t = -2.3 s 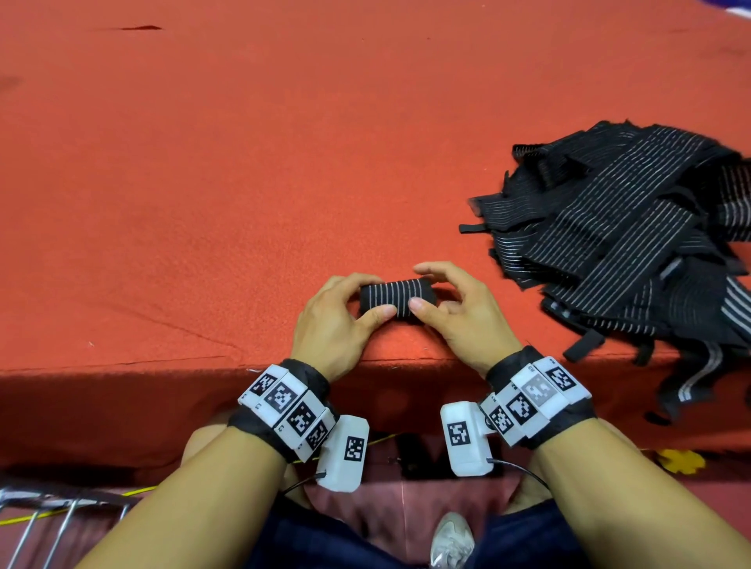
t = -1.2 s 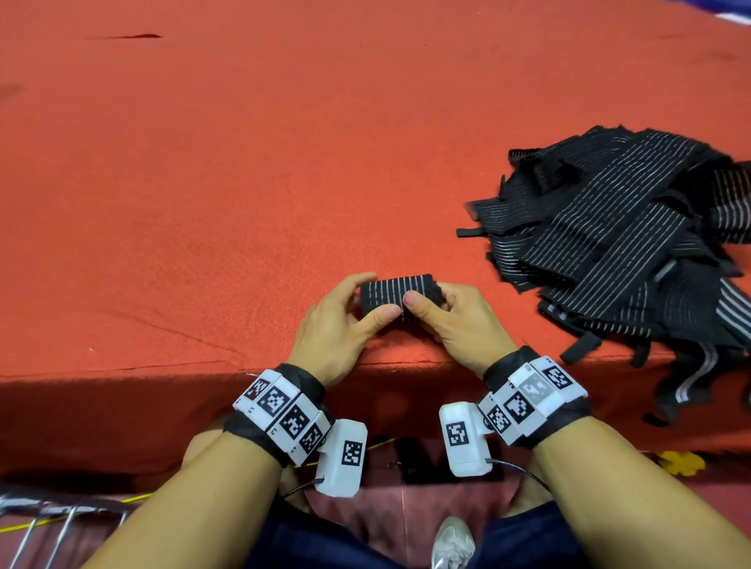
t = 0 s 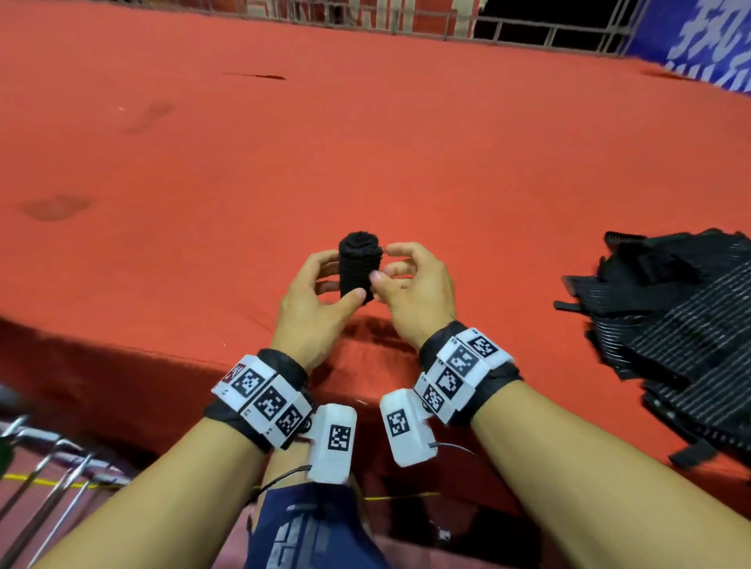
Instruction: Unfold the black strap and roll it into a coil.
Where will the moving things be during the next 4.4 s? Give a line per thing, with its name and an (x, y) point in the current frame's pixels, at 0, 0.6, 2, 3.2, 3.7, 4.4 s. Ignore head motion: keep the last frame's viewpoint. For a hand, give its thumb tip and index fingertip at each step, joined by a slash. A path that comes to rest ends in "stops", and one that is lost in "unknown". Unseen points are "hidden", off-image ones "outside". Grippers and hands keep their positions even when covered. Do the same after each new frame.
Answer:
rolled black striped strap: (359, 265) (282, 225) (268, 233) stops
black striped elastic strap: (698, 323) (698, 323) (698, 323) (698, 323) (727, 260) (657, 253)
left hand: (365, 292)/(350, 257) (282, 263)/(269, 216) (353, 223)/(351, 189) (675, 323)/(660, 291) (624, 263)/(666, 242) (618, 258)/(644, 248)
right hand: (375, 275)/(381, 251) (295, 268)/(294, 219) (352, 240)/(359, 207) (724, 339)/(739, 315) (628, 329)/(657, 273) (665, 261)/(651, 254)

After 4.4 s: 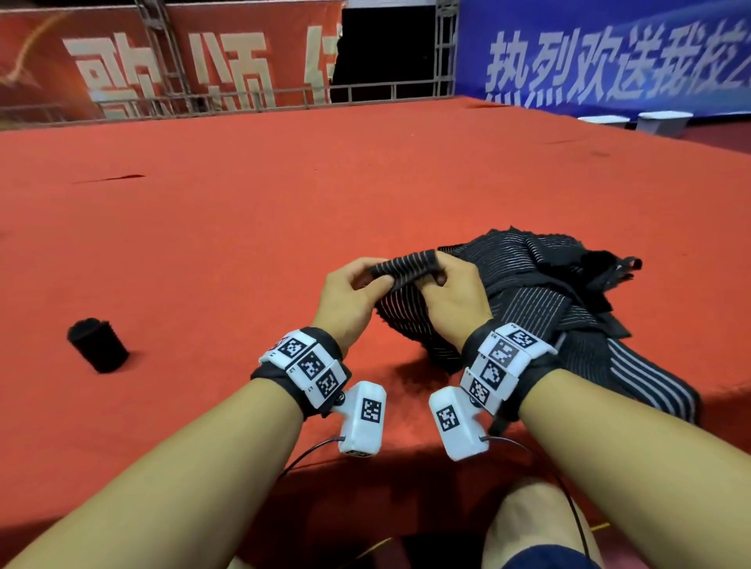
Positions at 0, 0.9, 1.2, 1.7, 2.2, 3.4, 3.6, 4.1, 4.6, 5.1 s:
black striped elastic strap: (407, 272) (370, 271) (335, 298) (332, 300) (352, 319) (319, 289) (317, 288) (277, 311) (297, 458) (321, 398)
left hand: (385, 283)/(395, 271) (375, 309)/(367, 304) (319, 293)/(328, 291) (310, 285)/(322, 278) (339, 290)/(342, 298) (298, 246)/(293, 283) (303, 243)/(301, 247) (262, 146)/(269, 148) (283, 250)/(284, 265) (304, 279)/(306, 286)
right hand: (419, 276)/(404, 273) (384, 262)/(370, 268) (353, 298)/(345, 291) (345, 318)/(336, 322) (354, 305)/(358, 276) (349, 285)/(335, 259) (343, 250)/(334, 241) (317, 156)/(316, 126) (316, 253)/(318, 236) (331, 281)/(331, 281)

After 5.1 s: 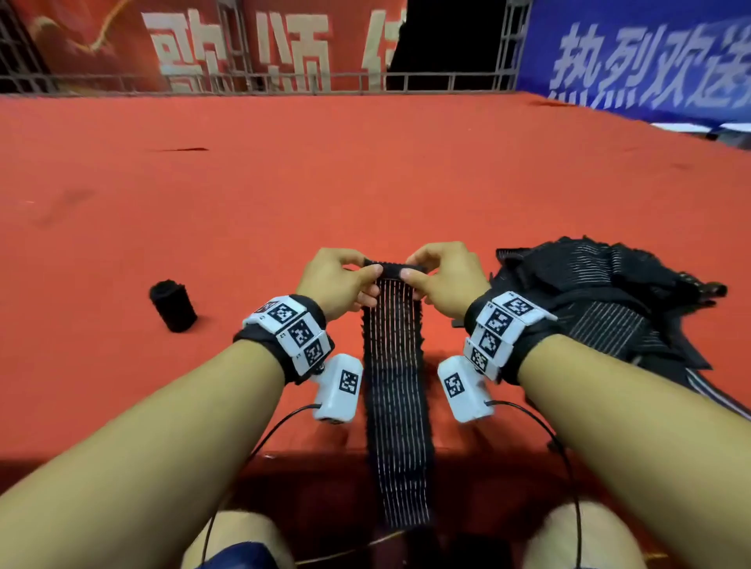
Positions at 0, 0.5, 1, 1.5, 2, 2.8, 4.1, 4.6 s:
black striped elastic strap: (397, 387) (393, 360) (401, 415) stops
black striped elastic strap: hidden hidden hidden hidden (590, 284) (559, 261) (450, 243) (446, 244)
left hand: (377, 268)/(379, 275) (377, 257)/(382, 258) (386, 294)/(383, 284) (482, 293)/(490, 284) (560, 304)/(572, 279) (546, 244)/(547, 238) (432, 165)/(406, 161) (430, 263)/(429, 271)
right hand: (403, 272)/(405, 272) (408, 275)/(405, 259) (411, 294)/(413, 278) (497, 298)/(496, 286) (606, 303)/(610, 293) (579, 286)/(595, 265) (473, 206)/(461, 198) (492, 192)/(496, 186)

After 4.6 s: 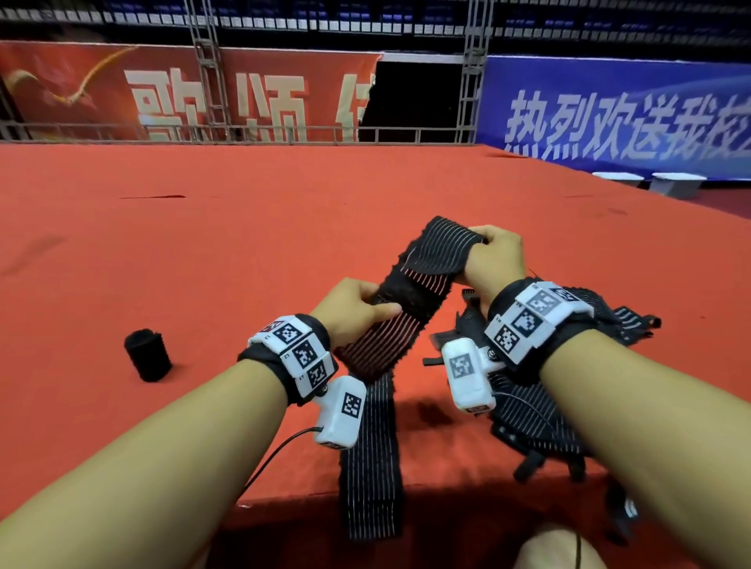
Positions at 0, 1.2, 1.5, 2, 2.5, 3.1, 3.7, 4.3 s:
black striped elastic strap: (411, 291) (404, 283) (363, 300) (385, 313) (387, 381) (372, 426) (373, 426) (371, 436)
left hand: (398, 308)/(397, 315) (358, 274)/(356, 252) (368, 244)/(364, 238) (356, 232)/(361, 224) (348, 222)/(344, 229) (351, 341)/(349, 349) (355, 345)/(352, 350) (361, 339)/(352, 340)
right hand: (448, 245)/(451, 241) (426, 270)/(429, 267) (358, 287)/(366, 249) (394, 229)/(390, 229) (396, 228)/(396, 226) (387, 340)/(395, 357) (387, 355)/(397, 365) (380, 370)/(395, 364)

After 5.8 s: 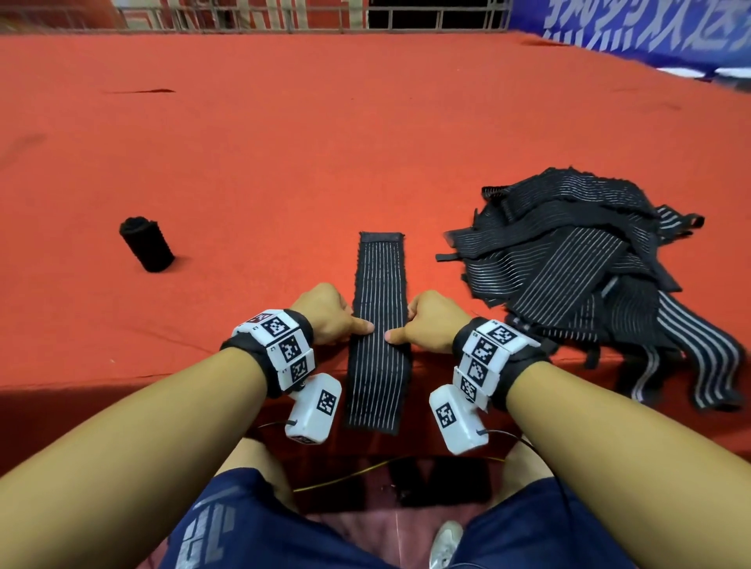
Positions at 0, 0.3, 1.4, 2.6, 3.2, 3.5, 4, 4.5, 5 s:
black striped elastic strap: (380, 328) (379, 329) (383, 288) (377, 286) (372, 281) (371, 289) (375, 287) (373, 285) (382, 290)
left hand: (375, 327)/(351, 327) (374, 326)/(349, 324) (375, 294)/(372, 288) (357, 281)/(358, 289) (346, 279)/(347, 296) (349, 272)/(351, 295) (373, 301)/(363, 289) (369, 295)/(355, 293) (372, 298)/(378, 294)
right hand: (383, 337)/(411, 333) (381, 328)/(401, 325) (402, 275)/(406, 275) (403, 320)/(404, 253) (395, 297)/(392, 262) (378, 295)/(393, 284) (383, 299)/(400, 280) (372, 316)/(377, 291) (397, 299)/(394, 304)

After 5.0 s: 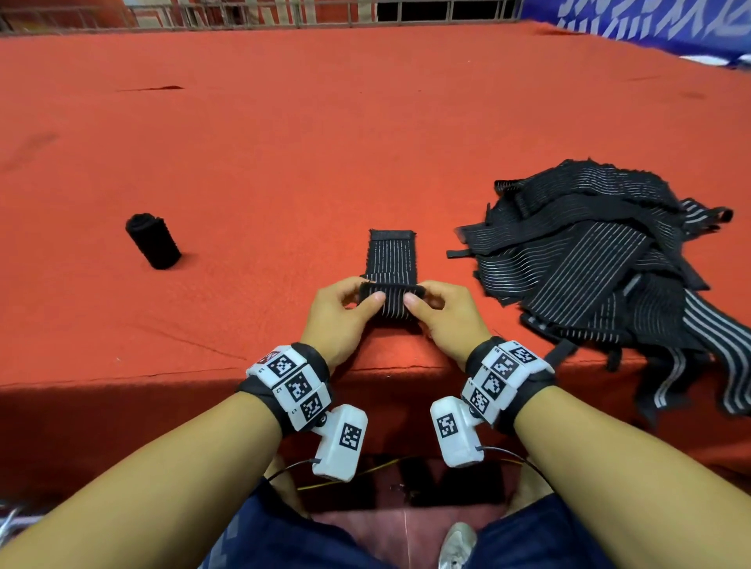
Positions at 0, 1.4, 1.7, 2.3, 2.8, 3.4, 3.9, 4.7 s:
black striped elastic strap: (391, 287) (388, 298) (389, 300) stops
left hand: (380, 296)/(387, 292) (380, 315)/(379, 323) (387, 323)/(381, 310) (386, 317)/(382, 311) (382, 314)/(379, 316) (385, 316)/(380, 322) (390, 320)/(380, 312) (361, 290)/(369, 305)
right hand: (407, 297)/(403, 302) (398, 334)/(394, 307) (398, 319)/(396, 312) (400, 319)/(398, 316) (397, 324)/(399, 310) (397, 326)/(401, 313) (399, 326)/(402, 303) (403, 318)/(404, 315)

